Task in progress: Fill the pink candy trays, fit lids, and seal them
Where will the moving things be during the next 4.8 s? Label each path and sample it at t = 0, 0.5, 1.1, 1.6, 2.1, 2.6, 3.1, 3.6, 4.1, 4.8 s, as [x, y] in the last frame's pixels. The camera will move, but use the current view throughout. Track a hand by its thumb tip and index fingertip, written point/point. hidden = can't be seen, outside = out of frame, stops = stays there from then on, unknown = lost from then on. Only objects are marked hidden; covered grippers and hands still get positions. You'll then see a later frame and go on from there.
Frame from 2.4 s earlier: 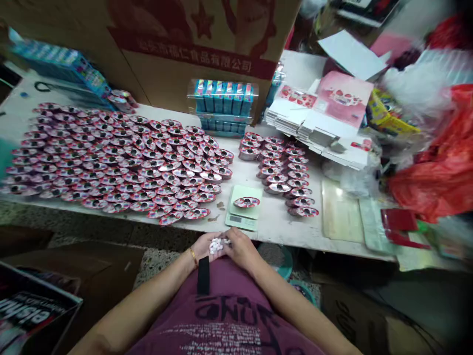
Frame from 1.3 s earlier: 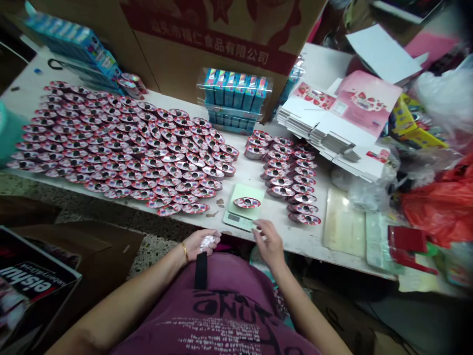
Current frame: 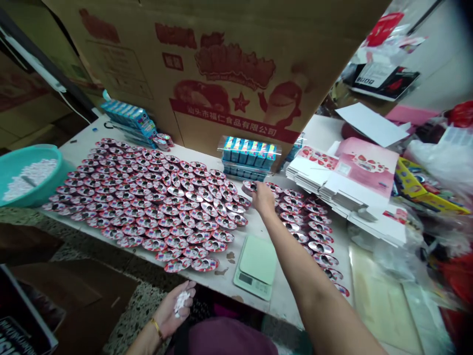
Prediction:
handful of white candies: [181, 302] [187, 291] [227, 287] [224, 318] [236, 306] [229, 293] [214, 307] [222, 312] [201, 302] [221, 293]
pink oval candy tray: [252, 187] [267, 202] [261, 256] [262, 259] [262, 259] [262, 259] [262, 259] [262, 259] [260, 221] [252, 216]
left hand: [190, 284]/[193, 285] [195, 274]/[198, 273] [231, 273]/[239, 270] [234, 301]/[238, 308] [242, 291]/[250, 291] [234, 280]/[243, 278] [222, 296]/[227, 293] [232, 292]/[236, 299] [208, 281]/[211, 288] [227, 277]/[231, 280]
right hand: [255, 193]/[256, 184] [269, 205]/[268, 204] [253, 279]/[250, 269] [235, 322]/[231, 315] [249, 309]/[244, 302] [270, 266]/[265, 259] [298, 287]/[293, 280] [257, 306]/[253, 290] [261, 227]/[259, 216] [299, 263]/[297, 263]

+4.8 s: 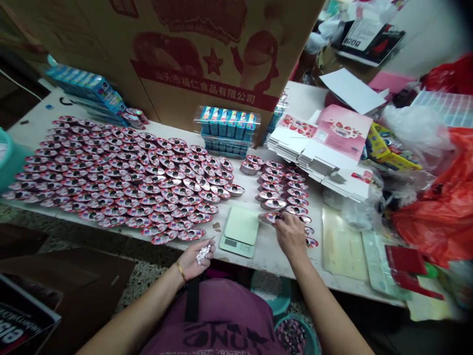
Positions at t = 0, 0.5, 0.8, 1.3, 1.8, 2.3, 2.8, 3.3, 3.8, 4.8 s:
handful of white candies: [203, 254] [208, 267] [207, 276] [210, 275] [209, 262] [226, 264] [244, 267] [249, 264] [240, 260] [237, 273]
pale green digital scale: [240, 232] [240, 232] [240, 232] [240, 232] [240, 232] [249, 236] [267, 236] stops
pink oval candy tray: [272, 217] [246, 222] [246, 222] [246, 222] [246, 222] [246, 222] [246, 222] [246, 222] [264, 227] [274, 231]
left hand: [209, 242]/[212, 244] [215, 250]/[219, 253] [216, 263]/[219, 266] [217, 262]/[226, 264] [217, 250]/[221, 247] [232, 242]/[236, 242] [250, 252]/[257, 256] [253, 254]/[258, 257] [243, 251]/[251, 253] [245, 264]/[248, 268]
right hand: [274, 223]/[272, 223] [219, 268]/[214, 258] [217, 279]/[214, 276] [243, 245]/[239, 243] [265, 235]/[261, 230] [264, 255]/[263, 241] [250, 276]/[245, 263] [261, 265]/[255, 262] [281, 240]/[279, 236] [262, 258]/[258, 244]

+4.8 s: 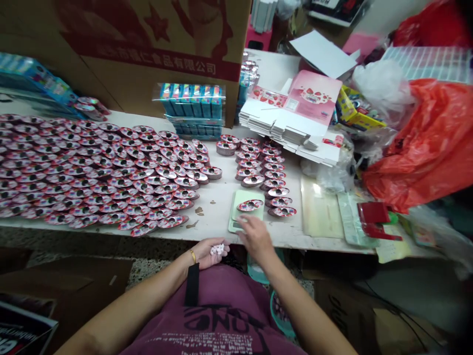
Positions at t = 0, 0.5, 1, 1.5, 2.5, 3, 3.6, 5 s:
handful of white candies: [218, 249] [185, 249] [199, 238] [211, 234] [215, 250] [190, 248] [170, 255] [208, 254]
pink oval candy tray: [250, 205] [205, 190] stops
pink oval candy tray: [282, 211] [282, 211] [282, 211] [243, 213] [247, 214] [245, 214] [217, 211] [252, 208]
left hand: [225, 240]/[229, 244] [190, 238]/[194, 240] [203, 230]/[206, 231] [213, 225]/[223, 225] [224, 242]/[229, 245] [193, 241]/[199, 238] [173, 246]/[179, 242] [213, 249]/[219, 245]
right hand: [240, 232]/[235, 219] [209, 193]/[203, 184] [288, 218]/[288, 215] [243, 222]/[241, 218] [222, 257]/[216, 249] [247, 223]/[248, 203] [219, 217]/[218, 206] [230, 264]/[228, 264]

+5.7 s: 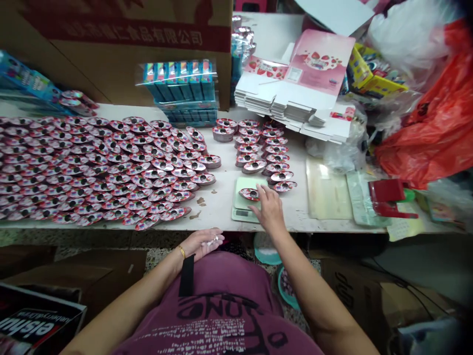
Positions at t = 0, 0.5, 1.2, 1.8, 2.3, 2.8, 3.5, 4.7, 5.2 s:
handful of white candies: [211, 242] [183, 235] [206, 227] [210, 230] [204, 229] [217, 245] [187, 234] [209, 236] [208, 236]
pink oval candy tray: [251, 194] [192, 203] stops
pink oval candy tray: [284, 185] [284, 185] [255, 195] [251, 197] [251, 197] [251, 197] [202, 192] stops
left hand: [217, 237]/[223, 232] [187, 230]/[191, 223] [210, 218]/[215, 218] [213, 223]/[217, 221] [208, 223]/[215, 219] [225, 238]/[230, 234] [190, 229]/[195, 223] [214, 225]/[217, 227] [215, 227]/[219, 229]
right hand: [255, 205]/[257, 191] [206, 206]/[203, 194] [266, 201]/[264, 201] unknown

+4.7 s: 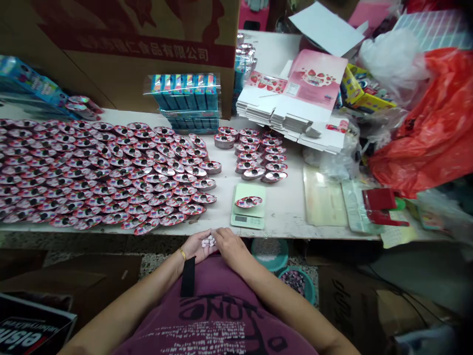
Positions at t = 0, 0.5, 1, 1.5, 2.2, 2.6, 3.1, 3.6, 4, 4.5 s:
handful of white candies: [208, 242] [207, 242] [215, 236] [226, 225] [208, 239] [205, 241] [212, 243] [238, 216] [209, 234] hidden
left hand: [213, 231]/[216, 233] [214, 232]/[218, 234] [222, 227]/[224, 228] [230, 216]/[237, 216] [214, 235]/[218, 227] [211, 229]/[215, 228] [220, 229]/[220, 235] [245, 199]/[249, 202] [217, 221]/[220, 223] [214, 238]/[205, 244]
right hand: [216, 242]/[209, 233] [216, 244]/[213, 240] [220, 239]/[218, 236] [248, 213]/[244, 210] [273, 222]/[269, 218] [269, 209]/[265, 202] [227, 232]/[221, 220] [253, 200]/[249, 195] [257, 245]/[247, 246] [229, 270]/[226, 265]

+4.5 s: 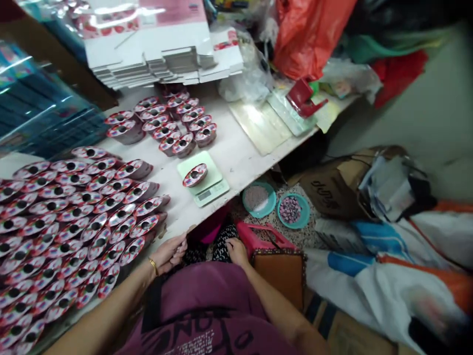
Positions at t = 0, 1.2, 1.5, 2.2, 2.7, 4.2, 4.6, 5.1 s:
handful of white candies: hidden [175, 256] [191, 236] [180, 258] [172, 264] [160, 268] [151, 280] [159, 234]
pink oval candy tray: [195, 176] [195, 176] [195, 176] [195, 176] [194, 177] [169, 172] [139, 178] [139, 178]
pink oval candy tray: [183, 144] [183, 144] [183, 144] [183, 144] [183, 144] [183, 144] [179, 150] [194, 177]
left hand: [185, 234]/[182, 245] [183, 239]/[187, 243] [188, 226]/[198, 221] [178, 248]/[179, 240] [175, 262]/[171, 248] [162, 264]/[158, 252] [152, 272]/[147, 261] [152, 226]/[161, 218]
right hand: [228, 243]/[223, 241] [184, 259]/[181, 258] [204, 187]/[198, 189] [220, 170]/[214, 157] [201, 181]/[186, 164] [177, 172]/[164, 166] [166, 155]/[160, 151] [192, 179]/[192, 179]

